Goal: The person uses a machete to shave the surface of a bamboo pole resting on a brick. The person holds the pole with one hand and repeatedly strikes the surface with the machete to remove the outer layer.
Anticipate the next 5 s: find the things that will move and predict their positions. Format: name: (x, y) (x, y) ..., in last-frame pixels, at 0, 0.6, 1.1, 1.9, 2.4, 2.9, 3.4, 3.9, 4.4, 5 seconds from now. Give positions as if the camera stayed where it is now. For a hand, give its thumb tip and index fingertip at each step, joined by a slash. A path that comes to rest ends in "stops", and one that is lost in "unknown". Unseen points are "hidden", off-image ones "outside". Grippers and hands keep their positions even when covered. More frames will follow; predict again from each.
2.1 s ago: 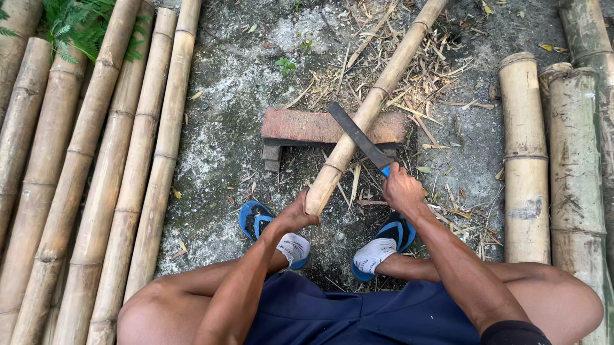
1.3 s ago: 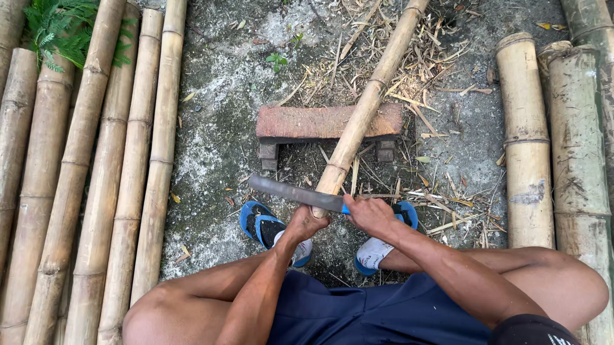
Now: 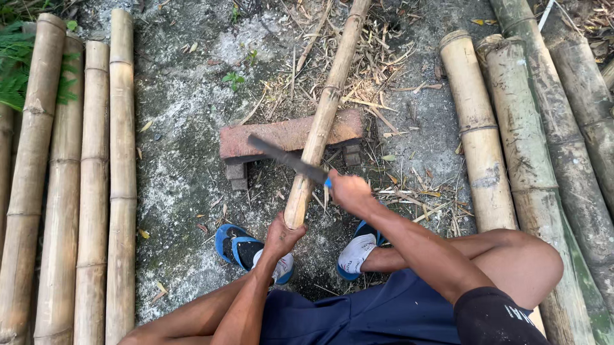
machete with blue handle: (295, 163) (276, 207) (338, 126) (287, 176) (284, 180) (304, 165) (379, 105) (299, 160) (296, 158) (271, 208)
left hand: (304, 225)/(293, 213) (303, 225)/(301, 217) (302, 229)/(299, 217) (288, 222)/(294, 218) (289, 217)/(297, 215) (290, 215)/(299, 218) (290, 218)/(297, 218) (287, 224)/(291, 214) (288, 224)/(292, 219) (290, 220)/(298, 221)
right hand: (332, 188)/(336, 182) (326, 201)/(327, 193) (357, 160)/(363, 156) (326, 206)/(326, 201) (332, 196)/(330, 188) (346, 188)/(342, 180) (372, 145)/(389, 144) (331, 195)/(340, 192) (334, 182)/(341, 177) (321, 216)/(325, 209)

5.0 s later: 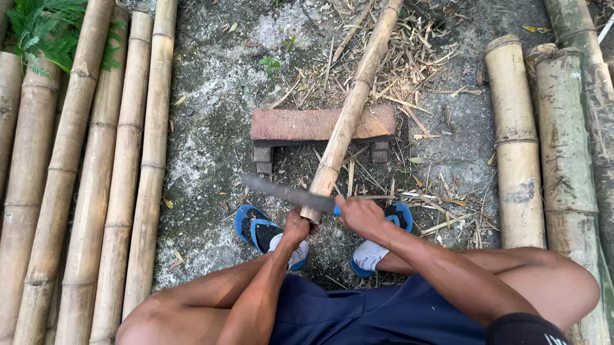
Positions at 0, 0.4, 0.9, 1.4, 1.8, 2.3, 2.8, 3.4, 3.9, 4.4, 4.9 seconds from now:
machete with blue handle: (296, 196) (314, 156) (321, 154) (340, 134) (297, 207) (299, 203) (306, 193) (333, 144) (325, 153) (325, 149) (317, 151)
right hand: (344, 211)/(349, 204) (353, 188)/(360, 181) (359, 187)/(365, 184) (369, 166)/(377, 158) (350, 208)/(348, 202) (349, 207)/(352, 202) (352, 195)/(355, 193) (364, 179)/(372, 171) (362, 182)/(367, 176) (357, 185)/(364, 179) (359, 181)/(361, 177)

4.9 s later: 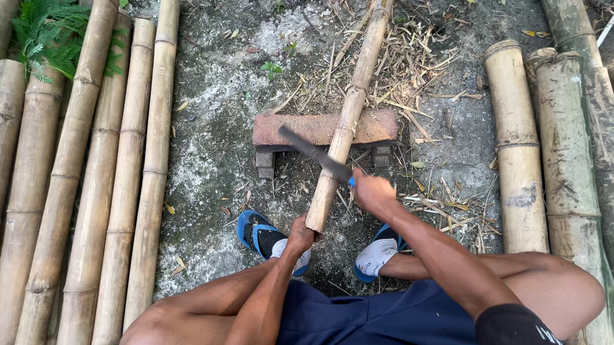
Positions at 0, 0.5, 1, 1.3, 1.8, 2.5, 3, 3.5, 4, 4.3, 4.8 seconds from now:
machete with blue handle: (319, 156) (321, 161) (345, 130) (296, 206) (298, 205) (337, 142) (339, 138) (345, 136) (306, 118) (299, 139) (271, 140)
bamboo pole with shaved surface: (350, 111) (350, 112) (351, 111) (347, 114) (347, 113) (346, 116) (343, 114) (346, 108) (284, 93) (286, 116) (297, 132)
left hand: (315, 221)/(321, 217) (315, 220)/(323, 220) (312, 226)/(318, 214) (312, 226)/(319, 222) (314, 223)/(321, 220) (316, 223)/(324, 225) (317, 222)/(324, 221) (334, 190)/(322, 172) (243, 191)/(224, 157) (256, 207)/(232, 174) (266, 226)/(257, 214)
right hand: (360, 185)/(362, 182) (358, 190)/(364, 184) (375, 161)/(382, 154) (347, 214)/(349, 209) (350, 213)/(350, 209) (368, 177)/(374, 171) (369, 172)/(374, 166) (366, 175)/(373, 168) (340, 160)/(349, 141) (332, 168)/(341, 154) (304, 167)/(311, 159)

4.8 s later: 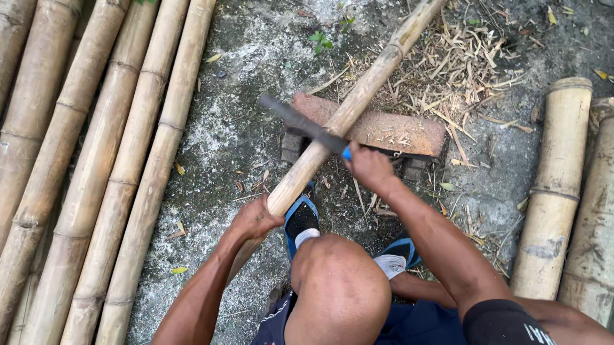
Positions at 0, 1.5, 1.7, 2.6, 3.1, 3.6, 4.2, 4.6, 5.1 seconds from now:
machete with blue handle: (309, 127) (282, 178) (311, 135) (379, 118) (283, 187) (274, 188) (310, 138) (274, 184) (333, 123)
bamboo pole with shaved surface: (339, 126) (339, 128) (344, 127) (335, 127) (337, 137) (331, 135) (333, 131) (329, 134) (332, 126)
left hand: (282, 219)/(274, 202) (280, 226)/(268, 205) (285, 221)/(276, 201) (261, 223)/(247, 199) (284, 222)/(265, 203) (279, 220)/(264, 202) (282, 223)/(272, 205) stops
right hand: (338, 166)/(346, 158) (335, 186)/(345, 174) (345, 172)/(355, 165) (394, 159)/(410, 154) (323, 201)/(339, 185) (315, 202)/(332, 187) (340, 165)/(354, 168) (318, 199)/(337, 188) (356, 156)/(372, 154)

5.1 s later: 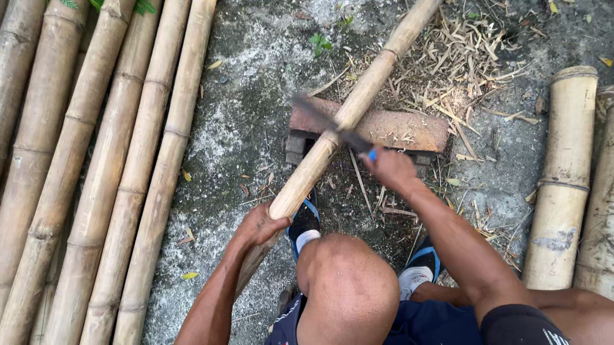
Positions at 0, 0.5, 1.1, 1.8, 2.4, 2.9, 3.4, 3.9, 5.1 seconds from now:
machete with blue handle: (337, 128) (309, 157) (354, 110) (291, 162) (280, 193) (283, 193) (363, 111) (294, 156) (305, 160)
bamboo pole with shaved surface: (336, 131) (331, 143) stops
left hand: (289, 227)/(283, 211) (289, 227)/(284, 216) (286, 224)/(281, 223) (288, 226)/(268, 199) (287, 230)/(274, 211) (288, 227)/(279, 212) (284, 234)/(277, 217) (284, 229)/(261, 207) (286, 232)/(277, 218)
right hand: (360, 160)/(376, 157) (340, 180)/(357, 173) (366, 140)/(378, 160) (323, 189)/(340, 183) (323, 201)/(340, 191) (325, 203)/(342, 191) (378, 141)/(389, 148) (326, 185)/(342, 181) (336, 184)/(352, 181)

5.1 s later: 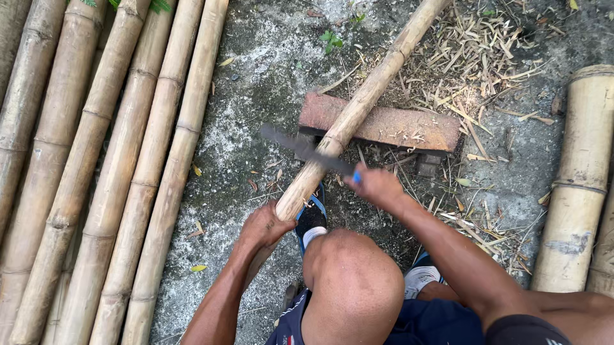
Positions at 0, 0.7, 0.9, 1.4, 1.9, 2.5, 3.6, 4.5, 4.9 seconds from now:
machete with blue handle: (313, 155) (352, 109) (288, 187) (351, 107) (360, 101) (315, 139) (291, 183) (329, 135) (384, 102)
left hand: (293, 227)/(284, 213) (298, 223)/(291, 211) (296, 222)/(291, 216) (291, 233)/(274, 203) (294, 229)/(280, 214) (296, 221)/(286, 206) (299, 223)/(292, 214) (308, 211)/(301, 191) (298, 231)/(290, 199)
right hand: (343, 180)/(360, 177) (368, 134)/(385, 140) (330, 201)/(348, 193) (364, 144)/(380, 147) (371, 132)/(386, 143) (339, 169)/(358, 167) (332, 200)/(346, 183) (352, 166)/(369, 165) (392, 142)/(403, 154)

